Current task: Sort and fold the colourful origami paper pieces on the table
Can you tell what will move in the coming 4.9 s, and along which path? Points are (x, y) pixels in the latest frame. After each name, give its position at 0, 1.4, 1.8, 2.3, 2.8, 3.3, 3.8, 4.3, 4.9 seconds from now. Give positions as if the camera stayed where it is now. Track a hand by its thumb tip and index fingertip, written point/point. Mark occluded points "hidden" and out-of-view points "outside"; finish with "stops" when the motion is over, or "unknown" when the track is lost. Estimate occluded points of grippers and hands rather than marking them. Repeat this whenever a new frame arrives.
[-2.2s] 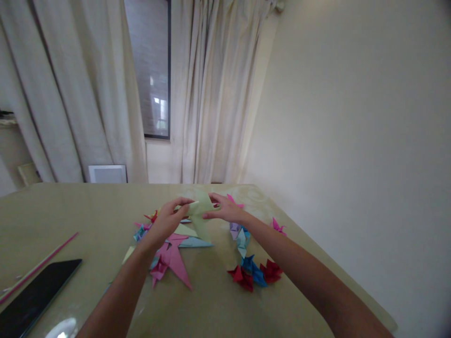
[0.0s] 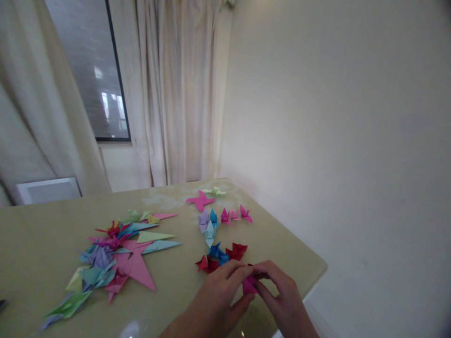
magenta paper crane: (249, 284) (231, 268) (228, 265) stops
red paper crane: (256, 275) (232, 239) (227, 243) stops
pink folded paper triangle: (138, 269) (138, 269) (138, 269) (138, 269) (148, 263) (103, 260) (99, 266) hidden hidden
pale green folded paper triangle: (152, 237) (152, 237) (152, 237) (152, 237) (152, 237) (145, 237) (147, 224) (102, 268) (113, 273)
light blue folded paper triangle: (159, 246) (159, 246) (159, 246) (159, 246) (159, 246) (159, 246) (159, 246) (156, 249) (128, 262)
left hand: (250, 294)/(260, 273) (126, 255)/(130, 251) (122, 279)/(123, 259) (122, 271)/(129, 264) (125, 267)/(128, 260) (118, 253)/(93, 247) (117, 254)/(126, 248) (120, 256)/(128, 252) (138, 260)/(138, 265)
right hand: (250, 280)/(247, 275) (234, 237)/(228, 238) (228, 272)/(223, 238) (160, 284)/(163, 270) (162, 275)/(155, 261) (154, 241)/(152, 231) (144, 239)/(147, 235) (168, 255)/(165, 241) (148, 268)/(137, 264)

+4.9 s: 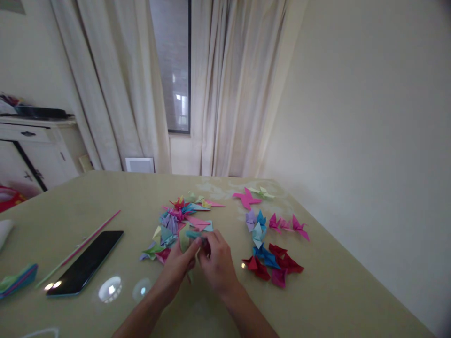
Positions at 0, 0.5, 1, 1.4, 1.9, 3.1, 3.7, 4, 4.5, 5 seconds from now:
light blue folded paper triangle: (195, 236) (193, 230) (181, 230) (171, 230) (200, 237) (202, 244) (194, 258) (197, 265) (210, 273) (210, 308)
pink folded paper triangle: (199, 223) (199, 223) (196, 221) (208, 228) (209, 238) hidden (187, 237) (192, 241) hidden hidden
right hand: (205, 246)/(198, 239) (198, 246)/(195, 247) (199, 224)/(200, 217) (214, 233)/(212, 222) (213, 232)/(213, 228) (204, 241)/(211, 227) (197, 244)/(203, 230) (196, 245)/(200, 240) (215, 254)/(199, 233) (189, 297)/(197, 254)

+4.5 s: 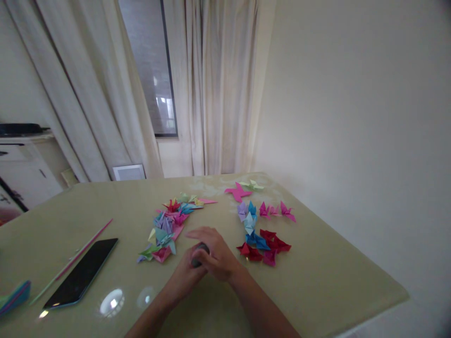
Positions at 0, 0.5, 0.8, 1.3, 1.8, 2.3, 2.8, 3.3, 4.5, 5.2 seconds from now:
light blue folded paper triangle: (199, 254) (193, 281) (225, 321) outside (290, 302) outside stops
pink paper crane: (162, 254) (162, 254) (162, 254) (162, 254) (163, 251) (224, 276) (267, 283) (298, 240) (294, 243) (294, 243)
green paper crane: (148, 253) (148, 253) (148, 253) (148, 253) (148, 253) (148, 253) (148, 253) (148, 254) (311, 244) (310, 246)
lavender folded paper triangle: hidden hidden hidden hidden hidden hidden hidden hidden (158, 256) (178, 261)
right hand: (205, 241)/(191, 226) (183, 281)/(190, 245) (222, 296)/(220, 287) (290, 304)/(287, 310) (288, 278)/(285, 268) (273, 300)/(269, 281) (272, 293)/(268, 293) (302, 240)/(298, 239) (315, 235)/(309, 236) (315, 238)/(309, 238)

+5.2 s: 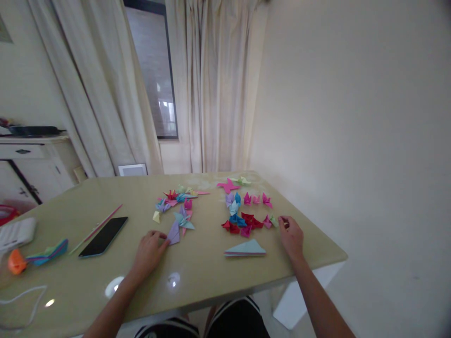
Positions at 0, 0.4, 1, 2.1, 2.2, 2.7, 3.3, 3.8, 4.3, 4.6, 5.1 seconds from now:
lavender folded paper triangle: (174, 233) (163, 222) (231, 265) (245, 245) (244, 245) (231, 237) stops
light blue paper crane: (185, 223) (185, 223) (185, 223) (185, 227) (186, 226) (225, 211) (249, 200) (240, 207) stops
lavender paper crane: (184, 214) (184, 214) (184, 214) (184, 214) (184, 214) (184, 214) (184, 214) (184, 214) (183, 213) (182, 212) (184, 203)
left hand: (167, 239)/(165, 239) (158, 233)/(154, 235) (211, 256)/(209, 252) (182, 223)/(186, 224) (183, 220)/(187, 222) (226, 230)/(231, 231) (173, 208)/(171, 204) (181, 211)/(180, 208) (184, 213)/(182, 209) (183, 212)/(182, 208) (186, 205)/(186, 207)
right hand: (279, 216)/(278, 219) (263, 233)/(260, 229) (232, 269)/(231, 261) (255, 243)/(251, 240) (249, 241)/(245, 240) (229, 215)/(230, 219) (251, 200)/(250, 202) (243, 202)/(241, 203) (245, 205)/(243, 206) (245, 207)/(242, 206) (227, 201)/(227, 201)

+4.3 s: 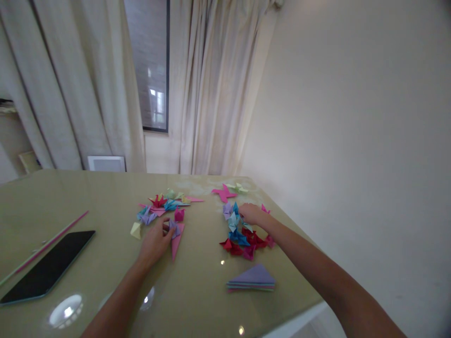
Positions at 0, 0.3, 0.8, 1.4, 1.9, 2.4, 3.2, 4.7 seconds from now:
lavender paper crane: (174, 228) (173, 226) (180, 218) (198, 231) (200, 234) (224, 221) (254, 220) (252, 220)
pink folded paper triangle: (177, 241) (177, 241) (177, 241) (177, 241) (177, 241) (177, 241) (176, 231) (175, 228)
left hand: (174, 226)/(171, 220) (174, 225)/(172, 219) (180, 220)/(179, 221) (199, 234)/(198, 233) (199, 236)/(196, 237) (187, 225)/(187, 226) (174, 233)/(173, 229) (170, 232)/(170, 234)
right hand: (246, 218)/(242, 219) (246, 220)/(242, 219) (229, 215)/(228, 214) (201, 232)/(198, 226) (204, 231)/(204, 232) (228, 223)/(225, 221) (254, 219)/(256, 215) (248, 217)/(250, 213)

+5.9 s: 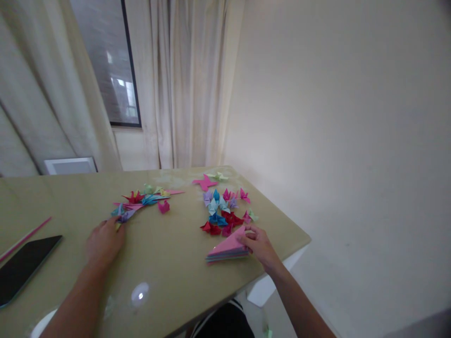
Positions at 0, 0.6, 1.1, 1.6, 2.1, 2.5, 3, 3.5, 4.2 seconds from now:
pale yellow paper crane: (117, 225) (154, 241) (200, 261) (266, 212) (262, 217) stops
magenta paper crane: (163, 207) (163, 207) (163, 207) (163, 207) (173, 208) (202, 238) (212, 244) (249, 199) (246, 201)
left hand: (124, 223)/(120, 220) (175, 219)/(175, 213) (208, 243)/(212, 240) (151, 217)/(143, 207) (176, 210)/(178, 210) (196, 234)/(199, 236) (210, 235)/(212, 233) (142, 221)/(138, 214) (139, 213)/(137, 210)
right hand: (236, 235)/(240, 233) (231, 240)/(231, 238) (207, 252)/(208, 253) (272, 214)/(272, 217) (271, 213)/(273, 215) (220, 231)/(215, 222) (218, 241)/(217, 237) (250, 197)/(247, 197) (245, 203)/(242, 204)

